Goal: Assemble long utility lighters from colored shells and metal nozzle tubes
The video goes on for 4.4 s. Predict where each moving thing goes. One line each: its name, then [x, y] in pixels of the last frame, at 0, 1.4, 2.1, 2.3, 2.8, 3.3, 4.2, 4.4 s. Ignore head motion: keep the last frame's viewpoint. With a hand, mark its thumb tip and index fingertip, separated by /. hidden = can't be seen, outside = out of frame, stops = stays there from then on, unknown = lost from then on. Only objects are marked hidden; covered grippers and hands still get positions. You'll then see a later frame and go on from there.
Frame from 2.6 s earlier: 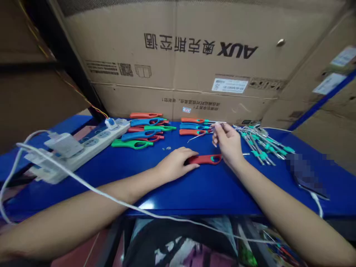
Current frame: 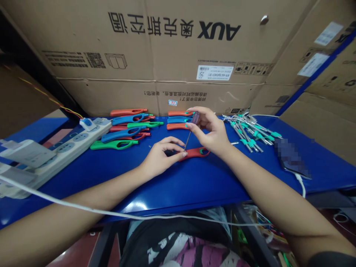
red utility lighter with metal nozzle: [196, 153] [189, 155] [190, 154] [190, 154] [191, 154] [189, 154] [189, 155] [187, 156]
small red-handled screwdriver: [192, 126] [183, 133] [182, 136] [184, 138] [183, 136] [182, 138] stops
left hand: [187, 154]/[186, 154] [183, 161]/[187, 153] stops
right hand: [188, 125]/[187, 111] [182, 137]/[177, 118] [182, 134]/[173, 123] [181, 134]/[176, 128] [185, 131]/[173, 123] [184, 133]/[171, 124] [182, 133]/[172, 127] [179, 138]/[172, 131]

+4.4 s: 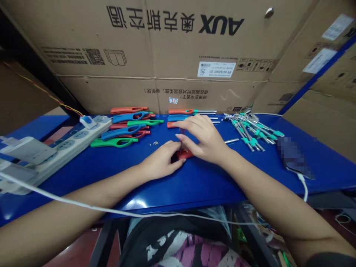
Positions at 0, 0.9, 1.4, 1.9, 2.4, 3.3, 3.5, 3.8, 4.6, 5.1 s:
right hand: [179, 136]/[171, 129] [185, 130]/[171, 126] [183, 132]/[169, 128] [179, 137]/[173, 133] [178, 139]/[178, 136] [178, 137]/[172, 135] [180, 137]/[168, 134] [176, 137]/[169, 139] [176, 138]/[175, 137] [182, 133]/[178, 136]

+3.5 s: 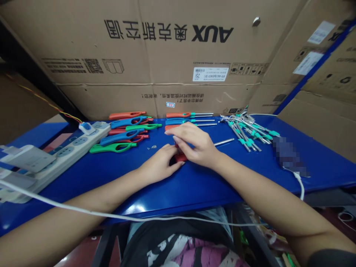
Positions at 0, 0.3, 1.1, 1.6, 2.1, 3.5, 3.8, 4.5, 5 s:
red utility lighter with metal nozzle: [182, 156] [183, 156] [186, 155] [189, 152] [186, 154] [188, 125] [181, 127] stops
left hand: [183, 162]/[183, 158] [185, 162]/[184, 158] [187, 163]/[184, 157] [187, 162]/[185, 155] [186, 161]/[185, 156] [172, 127]/[179, 121] [172, 120]/[176, 116] [172, 121]/[174, 118] [171, 121]/[172, 119]
right hand: [177, 140]/[165, 138] [172, 141]/[166, 143] [173, 142]/[172, 141] [179, 137]/[175, 140] [177, 133]/[174, 135] [239, 121]/[238, 121] [233, 135]/[234, 136] [232, 141]/[234, 141] [230, 137]/[234, 140]

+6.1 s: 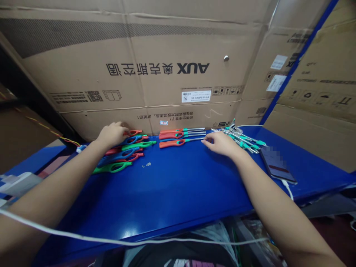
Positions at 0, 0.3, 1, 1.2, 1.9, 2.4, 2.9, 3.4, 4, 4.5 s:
orange lighter shell half: [128, 133] [130, 127] [194, 163] [188, 163] [181, 164] [185, 174] [187, 173] [183, 170] [178, 167] [177, 167]
orange lighter shell half: [128, 134] [130, 128] [194, 164] [188, 164] [179, 160] [178, 161] [176, 156] stops
metal nozzle tube with teal collar and wires: hidden hidden hidden hidden hidden hidden hidden hidden [204, 137] [193, 152]
left hand: [129, 134]/[129, 134] [130, 128]/[130, 129] [192, 169]/[192, 167] [187, 170]/[191, 162] [171, 169]/[173, 156] [170, 167]/[172, 159] [179, 179]/[178, 174] [175, 174]/[174, 172] [169, 172]/[168, 170] [173, 166]/[172, 157]
right hand: [203, 142]/[204, 144] [203, 141]/[203, 143] [196, 155]/[194, 156] [197, 163]/[193, 161] [192, 153]/[193, 154] [192, 166]/[199, 166] [224, 134]/[223, 135] [238, 137]/[240, 134] [202, 140]/[203, 139] [192, 155]/[193, 155]

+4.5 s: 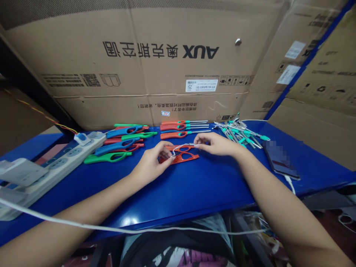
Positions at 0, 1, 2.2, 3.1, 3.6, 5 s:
metal nozzle tube with teal collar and wires: [196, 145] [202, 154] [203, 164] [201, 161] [200, 161] [194, 164]
left hand: [175, 157]/[174, 148] [175, 157]/[180, 155] [174, 160]/[178, 160] [176, 161]/[178, 162] [176, 158]/[178, 160] [180, 169]/[183, 162]
right hand: [195, 147]/[196, 147] [201, 156]/[202, 154] [202, 167]/[203, 165] [202, 164]/[205, 162] [201, 165]/[204, 161] [185, 164]/[186, 163]

